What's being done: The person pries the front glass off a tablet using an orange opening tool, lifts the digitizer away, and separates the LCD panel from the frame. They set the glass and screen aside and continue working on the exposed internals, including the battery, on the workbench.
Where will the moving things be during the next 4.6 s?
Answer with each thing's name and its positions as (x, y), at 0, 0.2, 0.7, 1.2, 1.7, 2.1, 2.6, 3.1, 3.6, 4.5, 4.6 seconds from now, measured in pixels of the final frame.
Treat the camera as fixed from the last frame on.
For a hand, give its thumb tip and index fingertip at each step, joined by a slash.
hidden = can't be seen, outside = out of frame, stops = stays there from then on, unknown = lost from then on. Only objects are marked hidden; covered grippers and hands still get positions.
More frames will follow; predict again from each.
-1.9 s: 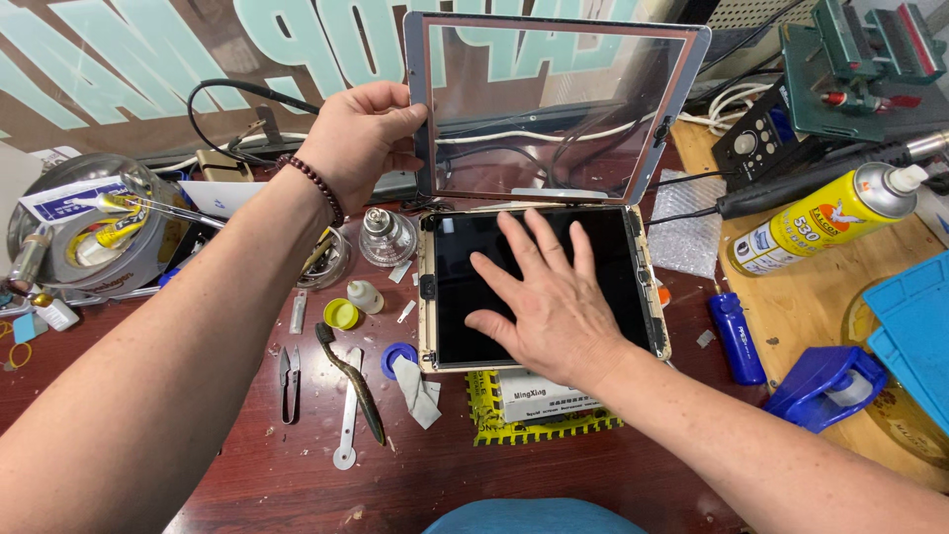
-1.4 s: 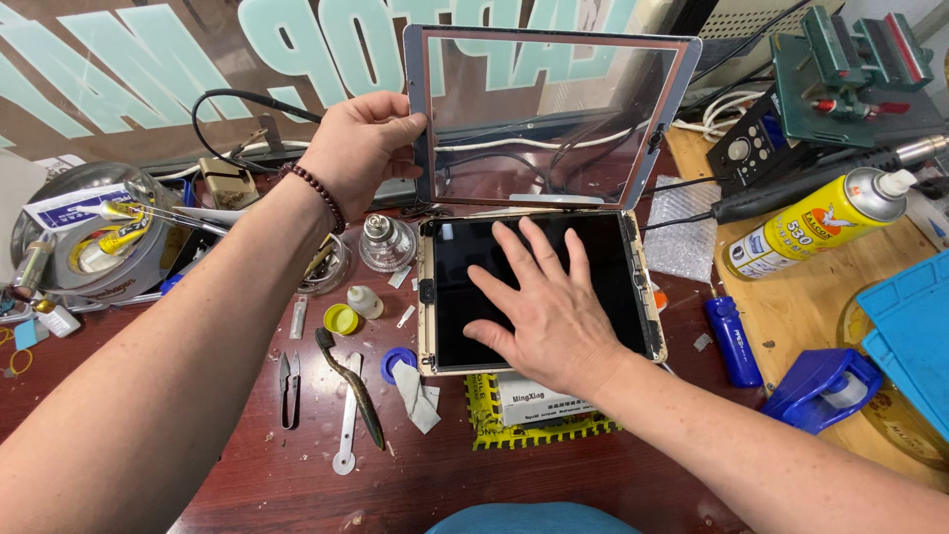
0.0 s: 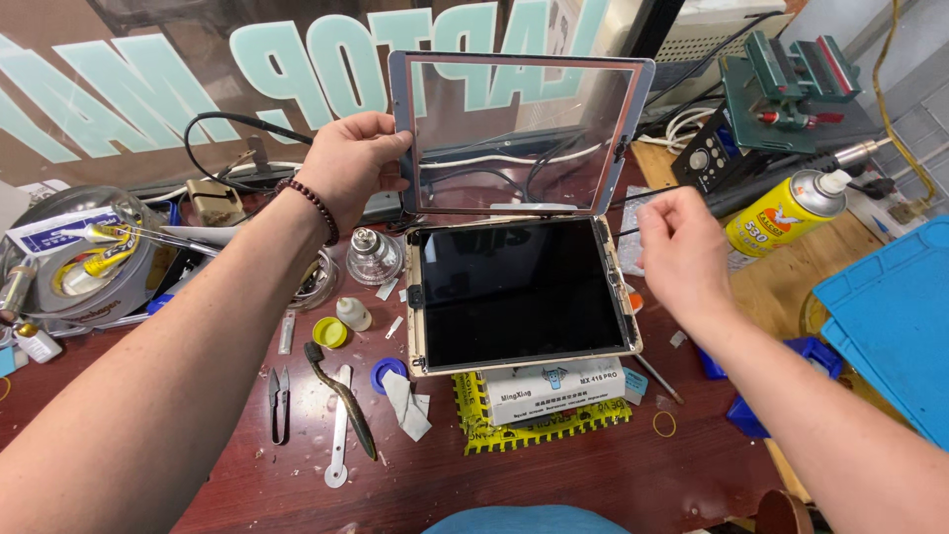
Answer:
tablet front glass digitizer: (515, 133) (515, 137) (516, 144) (510, 148) (511, 148) (512, 147) (512, 148) (513, 150) stops
left hand: (405, 137)/(407, 139) (408, 136)/(407, 142) (410, 148)/(404, 155) (409, 170)/(405, 164) (421, 196)/(429, 177) (418, 185)/(426, 160) (417, 184)/(427, 161) (417, 186)/(428, 162) (424, 177)/(427, 168) (354, 107)/(430, 170) (356, 112)/(431, 170)
right hand: (632, 211)/(645, 214) (635, 217)/(636, 198) (611, 201)/(605, 197) (609, 200)/(604, 197) (611, 200)/(601, 194) (613, 199)/(602, 192) (610, 205)/(612, 182) (614, 204)/(612, 183) (615, 220)/(611, 205) (659, 83)/(629, 93) (653, 86)/(622, 102)

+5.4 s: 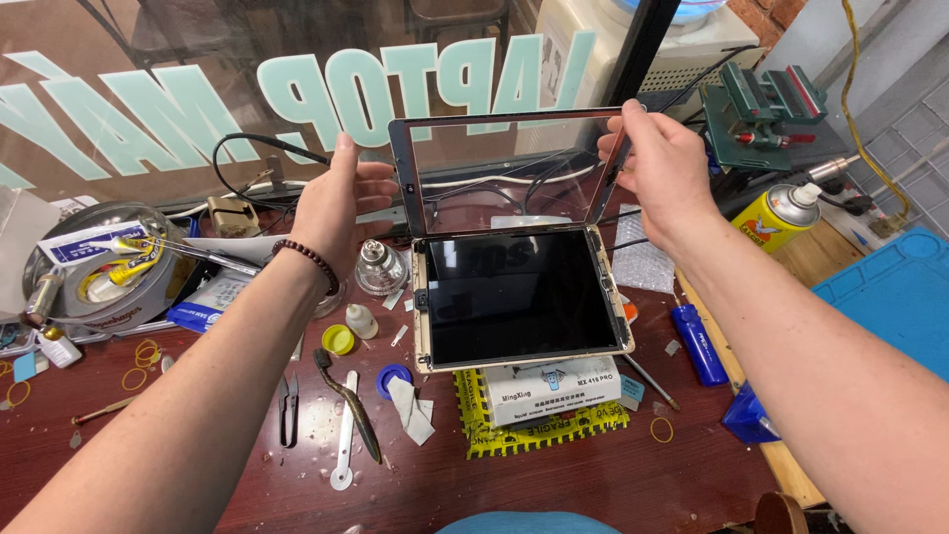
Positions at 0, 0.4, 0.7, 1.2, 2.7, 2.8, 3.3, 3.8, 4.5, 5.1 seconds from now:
brass precision screwdriver: hidden (162, 427) (162, 427) (162, 427) (162, 427) (162, 427) (162, 427) (213, 374) (295, 290) (477, 140)
left hand: (347, 146)/(388, 178) (397, 285)/(406, 285) (412, 278)/(412, 259) (418, 272)/(412, 252) (287, 364)/(278, 348) (257, 369)/(258, 376) (167, 397)/(151, 409) (191, 393)/(181, 404) (295, 283)/(301, 276) (522, 97)/(508, 118)
right hand: (633, 105)/(612, 126) (634, 106)/(611, 127) (634, 104)/(609, 125) (628, 102)/(603, 123) (632, 105)/(604, 124) (629, 106)/(602, 124) (629, 104)/(601, 125) (629, 103)/(599, 123) (629, 106)/(604, 123) (631, 104)/(615, 102)

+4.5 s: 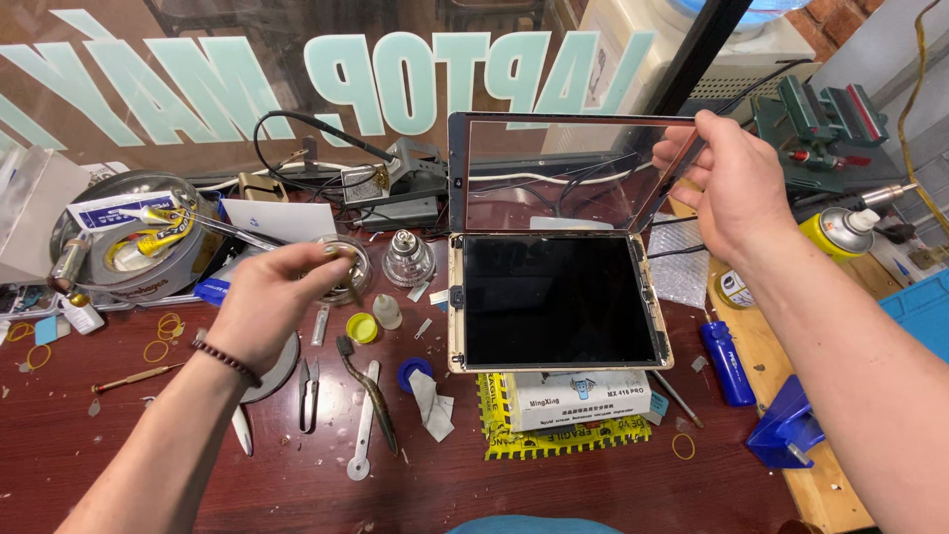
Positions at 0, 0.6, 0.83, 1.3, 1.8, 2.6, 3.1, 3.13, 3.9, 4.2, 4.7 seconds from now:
tablet front glass digitizer: (558, 172) (571, 172) (575, 173) (588, 174) (586, 182) (573, 177) (570, 181) (570, 183) (558, 184) (569, 166) (585, 164)
opened tablet with black LCD: (555, 300) (555, 300) (555, 300) (555, 300) (555, 300) (555, 300) (555, 300) (555, 300) (550, 315) (561, 299) (580, 285)
brass precision screwdriver: (347, 282) (596, 148) (589, 158) (593, 152) (807, 191) (792, 172) (774, 243) (765, 263) (704, 330) (725, 312) (727, 292)
left hand: (338, 272)/(343, 265) (610, 100)/(589, 121) (594, 116)/(574, 134) (599, 121)/(576, 138) (539, 128)/(555, 113) (429, 106)/(436, 111) (484, 195)/(485, 195) (483, 195)/(486, 197) (472, 201)/(477, 209) (477, 185)/(485, 194) (503, 186)/(509, 191)
right hand: (705, 116)/(672, 132) (707, 114)/(688, 110) (714, 97)/(707, 94) (533, 181)/(541, 192) (739, 191)/(743, 179) (705, 148)/(701, 161) (722, 220)/(706, 227) (714, 239)/(699, 246) (655, 314)/(646, 322) (670, 296)/(660, 303) (677, 283)/(672, 287)

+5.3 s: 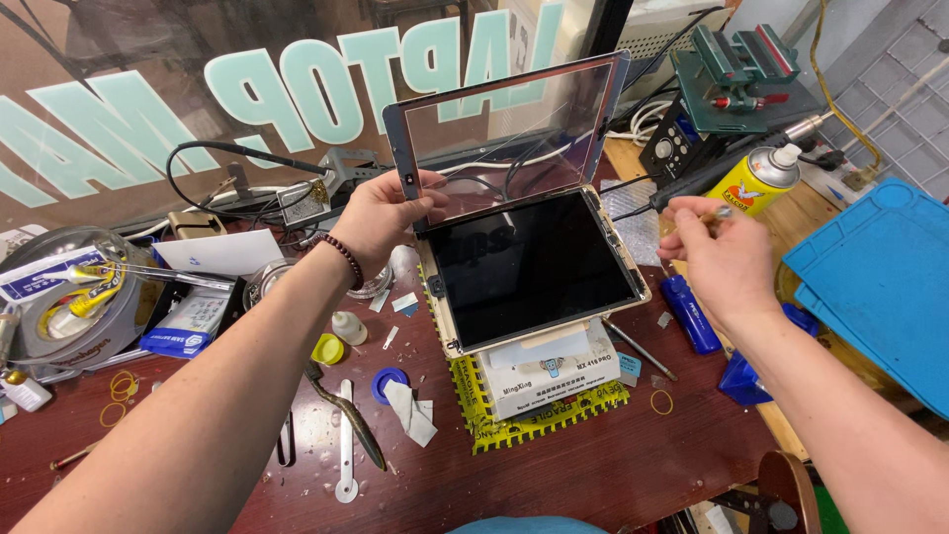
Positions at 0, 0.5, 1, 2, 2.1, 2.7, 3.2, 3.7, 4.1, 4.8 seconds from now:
brass precision screwdriver: (707, 220) (493, 290) (467, 313) (458, 344) (460, 338) (450, 334) (452, 331) (454, 328) (463, 338) (505, 301)
left hand: (428, 203)/(439, 184) (431, 208)/(446, 187) (432, 207)/(445, 189) (434, 208)/(445, 199) (434, 208)/(446, 199) (436, 209)/(446, 200) (433, 210)/(445, 202) (435, 209)/(446, 200) (435, 209)/(445, 202) (446, 198)/(446, 200)
right hand: (681, 210)/(670, 204) (484, 309)/(491, 253) (457, 338)/(461, 267) (456, 352)/(441, 319) (453, 353)/(444, 322) (448, 353)/(444, 324) (444, 337)/(440, 331) (446, 335)/(442, 326) (462, 338)/(451, 324) (505, 302)/(502, 296)

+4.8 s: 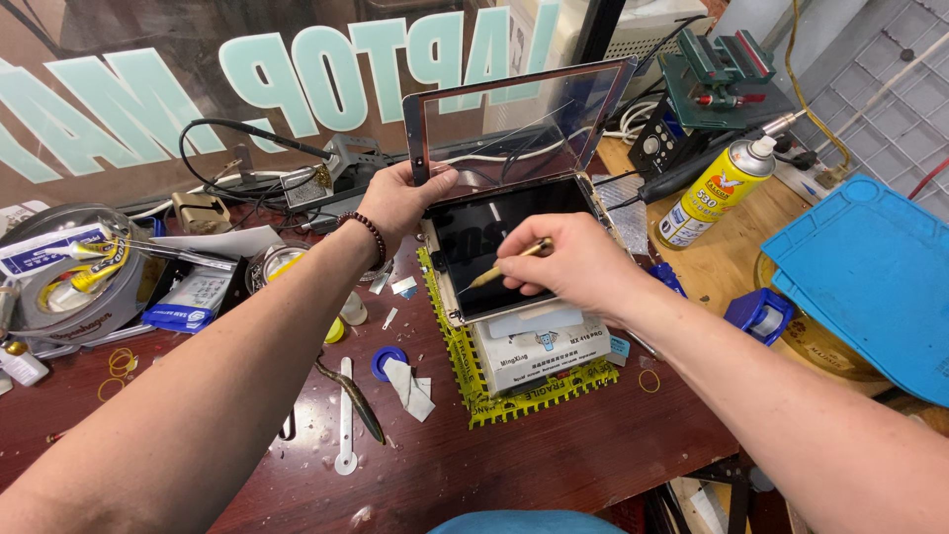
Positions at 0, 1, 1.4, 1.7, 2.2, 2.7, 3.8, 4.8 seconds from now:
brass precision screwdriver: (507, 266) (709, 268) (700, 275) (699, 272) (701, 278) (703, 279) (715, 269) (636, 303)
left hand: (452, 175)/(450, 178) (451, 174)/(453, 179) (452, 175)/(454, 181) (453, 172)/(454, 178) (453, 172)/(455, 177) (453, 172)/(454, 178) (449, 171)/(451, 172) (439, 171)/(449, 155)
right hand: (508, 265)/(504, 261) (718, 269)/(730, 266) (704, 288)/(719, 279) (697, 290)/(706, 251) (691, 295)/(694, 256) (692, 291)/(703, 257) (698, 256)/(681, 252) (640, 311)/(640, 301)

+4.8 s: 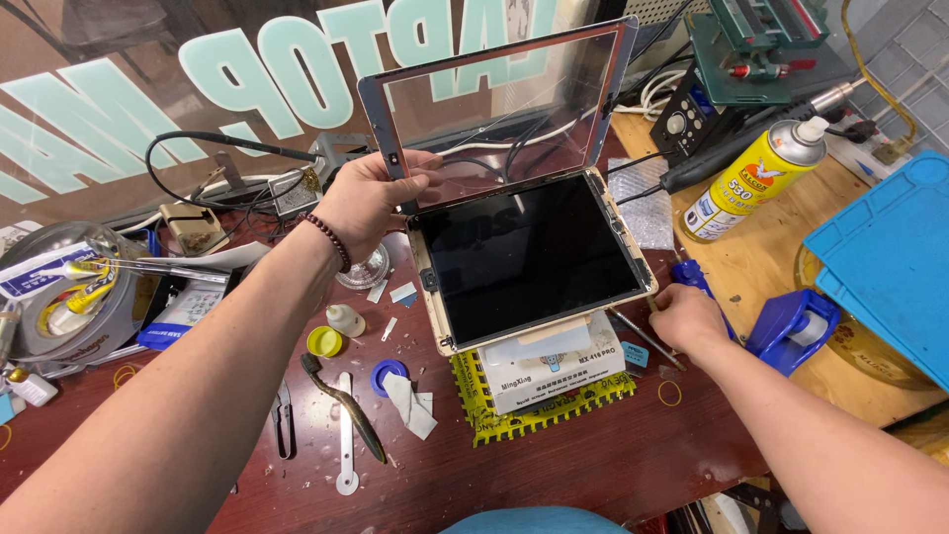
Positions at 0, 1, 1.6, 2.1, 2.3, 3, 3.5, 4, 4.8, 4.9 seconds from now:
right hand: (659, 317)/(660, 305) (628, 228)/(620, 222) (611, 231)/(609, 233) (617, 222)/(628, 222) (618, 221)/(626, 222) (615, 211)/(623, 220) (617, 234)/(621, 221) stops

